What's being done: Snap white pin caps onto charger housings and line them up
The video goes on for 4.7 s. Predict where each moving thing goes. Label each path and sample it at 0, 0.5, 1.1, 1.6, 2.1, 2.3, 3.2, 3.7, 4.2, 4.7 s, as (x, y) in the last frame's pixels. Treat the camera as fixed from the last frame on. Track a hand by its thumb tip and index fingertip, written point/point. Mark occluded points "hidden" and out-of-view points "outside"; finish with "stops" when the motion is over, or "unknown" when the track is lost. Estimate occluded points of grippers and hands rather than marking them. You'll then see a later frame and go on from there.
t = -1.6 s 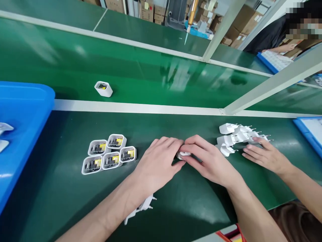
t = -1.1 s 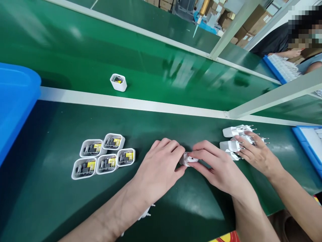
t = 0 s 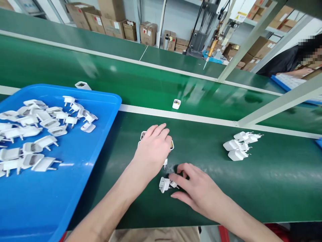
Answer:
white charger housing: (171, 145) (194, 153) (192, 155) (192, 155) hidden hidden hidden hidden hidden hidden
white pin cap: (174, 182) (206, 155) (196, 151) (193, 153) hidden hidden hidden hidden hidden hidden
white charger housing: (177, 104) (177, 104) (177, 104) (177, 104) (177, 104) (177, 104) (223, 110) (189, 152) (193, 151) (193, 151)
white pin cap: (164, 184) (164, 184) (164, 184) (164, 184) (164, 184) (164, 184) (164, 184) (164, 184) (164, 184) (210, 165)
left hand: (168, 147)/(169, 145) (191, 157)/(193, 153) (193, 158)/(192, 154) (191, 158)/(191, 156) (191, 157)/(191, 156) (191, 157)/(191, 156) (184, 147)/(187, 140) unknown
right hand: (176, 192)/(171, 179) (211, 158)/(201, 149) (197, 153)/(194, 151) (204, 152)/(197, 159) (202, 153)/(196, 160) (201, 154)/(194, 159) (217, 106)/(221, 106) (187, 155)/(184, 147) (184, 172)/(182, 159) (206, 170)/(203, 162)

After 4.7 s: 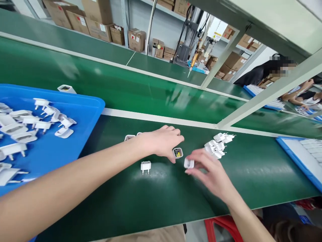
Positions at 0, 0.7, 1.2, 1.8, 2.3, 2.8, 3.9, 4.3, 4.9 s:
white charger housing: (178, 153) (181, 155) (182, 155) (181, 156) (194, 145) hidden hidden hidden hidden
white pin cap: (189, 163) (184, 152) (183, 152) (182, 153) hidden hidden hidden hidden hidden
white pin cap: (146, 166) (146, 166) (146, 166) (146, 166) (146, 166) (146, 166) (146, 166) (146, 166) (182, 151)
white charger housing: (66, 89) (66, 89) (66, 89) (66, 89) (66, 89) (66, 89) (66, 89) (160, 106) (163, 105)
assembled white charger: (220, 137) (220, 137) (220, 137) (220, 137) (220, 137) (220, 137) (246, 138) (241, 138) (241, 138)
assembled white charger: (216, 154) (216, 154) (216, 154) (216, 154) (216, 154) (216, 154) (242, 162) (248, 163) (248, 163)
left hand: (171, 161)/(178, 148) (184, 158)/(177, 153) (181, 156)/(178, 152) (180, 156)/(178, 151) (169, 158)/(173, 139) (170, 153)/(172, 139) (163, 158)/(170, 140) (159, 119)/(163, 112) (163, 111)/(165, 111)
right hand: (187, 170)/(184, 162) (188, 157)/(177, 152) (183, 153)/(180, 152) (183, 154)/(181, 155) (197, 144)/(195, 142) (192, 143)/(190, 139) (225, 137)/(226, 136) (147, 174)/(148, 161) (184, 152)/(183, 146)

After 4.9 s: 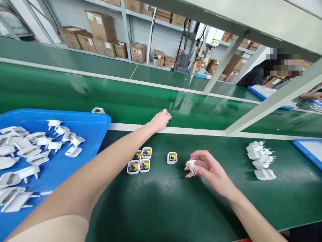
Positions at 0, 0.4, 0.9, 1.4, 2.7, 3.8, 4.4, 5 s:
white charger housing: (172, 158) (172, 158) (176, 183) (194, 175) (200, 173) (245, 160) stops
white pin cap: (191, 165) (191, 152) (193, 156) (206, 147) (201, 165) hidden hidden (254, 155)
white charger housing: (168, 115) (168, 143) (164, 147) stops
left hand: (168, 120)/(170, 119) (171, 152)/(179, 141) (182, 196)/(174, 169) (186, 178)/(192, 177) (197, 171)/(201, 163) (66, 186)/(89, 154) (62, 168)/(58, 161) (140, 158)/(141, 152)
right hand: (193, 167)/(192, 159) (193, 155)/(188, 151) (196, 159)/(191, 154) (207, 149)/(207, 146) (204, 167)/(200, 169) (231, 153)/(233, 142) (192, 158)/(190, 151) (203, 146)/(199, 144)

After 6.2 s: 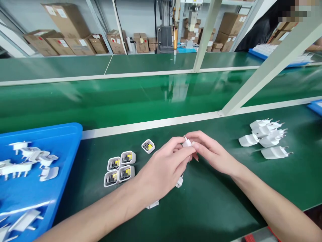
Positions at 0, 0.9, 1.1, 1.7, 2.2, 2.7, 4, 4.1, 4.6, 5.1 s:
white charger housing: (148, 146) (148, 146) (148, 146) (148, 146) (148, 146) (148, 146) (185, 147) (188, 147) (190, 146) (190, 154)
white charger housing: hidden (189, 144) (191, 149) (202, 155) (201, 155) (197, 148) (242, 128) stops
white pin cap: (187, 143) (196, 142) (195, 145) (198, 148) (197, 148) (195, 144) (249, 126) stops
white pin cap: hidden hidden hidden hidden hidden hidden (192, 121) (195, 125) (197, 143) (200, 152)
left hand: (185, 158)/(198, 155) (189, 147)/(189, 134) (188, 149)/(189, 136) (187, 151)/(190, 148) (186, 150)/(191, 146) (187, 149)/(190, 143) (183, 152)/(181, 146) (187, 149)/(185, 144) (186, 148)/(188, 146) (186, 155)/(184, 153)
right hand: (193, 144)/(186, 139) (195, 145)/(194, 141) (194, 147)/(190, 143) (192, 147)/(188, 143) (191, 146)/(188, 143) (190, 145)/(188, 147) (190, 127)/(185, 120) (188, 132)/(182, 127) (187, 143)/(186, 138) (187, 150)/(187, 146)

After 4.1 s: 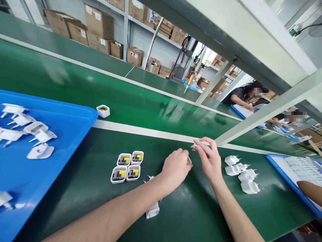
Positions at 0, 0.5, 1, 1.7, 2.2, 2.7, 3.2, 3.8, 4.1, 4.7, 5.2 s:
white charger housing: (189, 162) (190, 161) (189, 169) (191, 169) (190, 169) (216, 159) (229, 158) stops
white pin cap: (198, 145) (196, 161) (197, 168) (195, 166) (194, 167) (223, 157) (236, 157) stops
white charger housing: (103, 111) (103, 111) (103, 111) (103, 111) (103, 111) (103, 111) (169, 124) (184, 173) (184, 179) (192, 188) (192, 189)
white pin cap: (182, 189) (182, 189) (182, 189) (182, 189) (182, 189) (182, 189) (178, 193) (202, 162) (195, 166) (197, 169) (196, 171)
left hand: (190, 163)/(188, 159) (188, 162)/(190, 160) (187, 168)/(187, 166) (188, 169)/(186, 165) (189, 168)/(186, 164) (190, 144)/(187, 134) (172, 128)/(175, 126) (196, 175)/(189, 170) (196, 175)/(188, 172) (191, 179)/(189, 175) (192, 177)/(188, 174)
right hand: (198, 147)/(193, 142) (193, 156)/(193, 152) (193, 162)/(194, 159) (192, 162)/(192, 161) (191, 163)/(193, 165) (219, 155)/(223, 156) (176, 198)/(170, 191) (198, 164)/(203, 163) (194, 167)/(196, 166) (195, 169)/(196, 167) (195, 172)/(194, 171)

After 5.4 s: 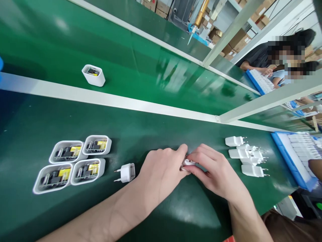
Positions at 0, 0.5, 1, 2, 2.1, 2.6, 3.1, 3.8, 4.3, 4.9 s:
white charger housing: (184, 165) (184, 169) (186, 186) (189, 160) (189, 160) (188, 164) (184, 166) (184, 170) (209, 171) (236, 192)
white pin cap: (189, 162) (188, 163) (188, 169) (195, 152) (196, 152) (203, 150) (193, 155) (190, 161) (219, 170) (240, 182)
white charger housing: (94, 75) (94, 75) (94, 75) (94, 75) (94, 75) (94, 75) (94, 75) (94, 75) (94, 75) (209, 110)
left hand: (183, 166)/(180, 162) (185, 165)/(181, 157) (184, 173)/(180, 155) (187, 167)/(177, 167) (185, 168)/(177, 168) (181, 172)/(175, 171) (183, 173)/(176, 172) (180, 174)/(177, 172) (186, 176)/(181, 160) (162, 180)/(158, 165)
right hand: (187, 165)/(187, 167) (187, 163)/(188, 169) (183, 165)/(187, 164) (188, 162)/(190, 160) (189, 163)/(191, 162) (199, 155)/(196, 153) (190, 171)/(191, 164) (189, 175)/(187, 174) (209, 166)/(209, 163) (199, 106)/(203, 105)

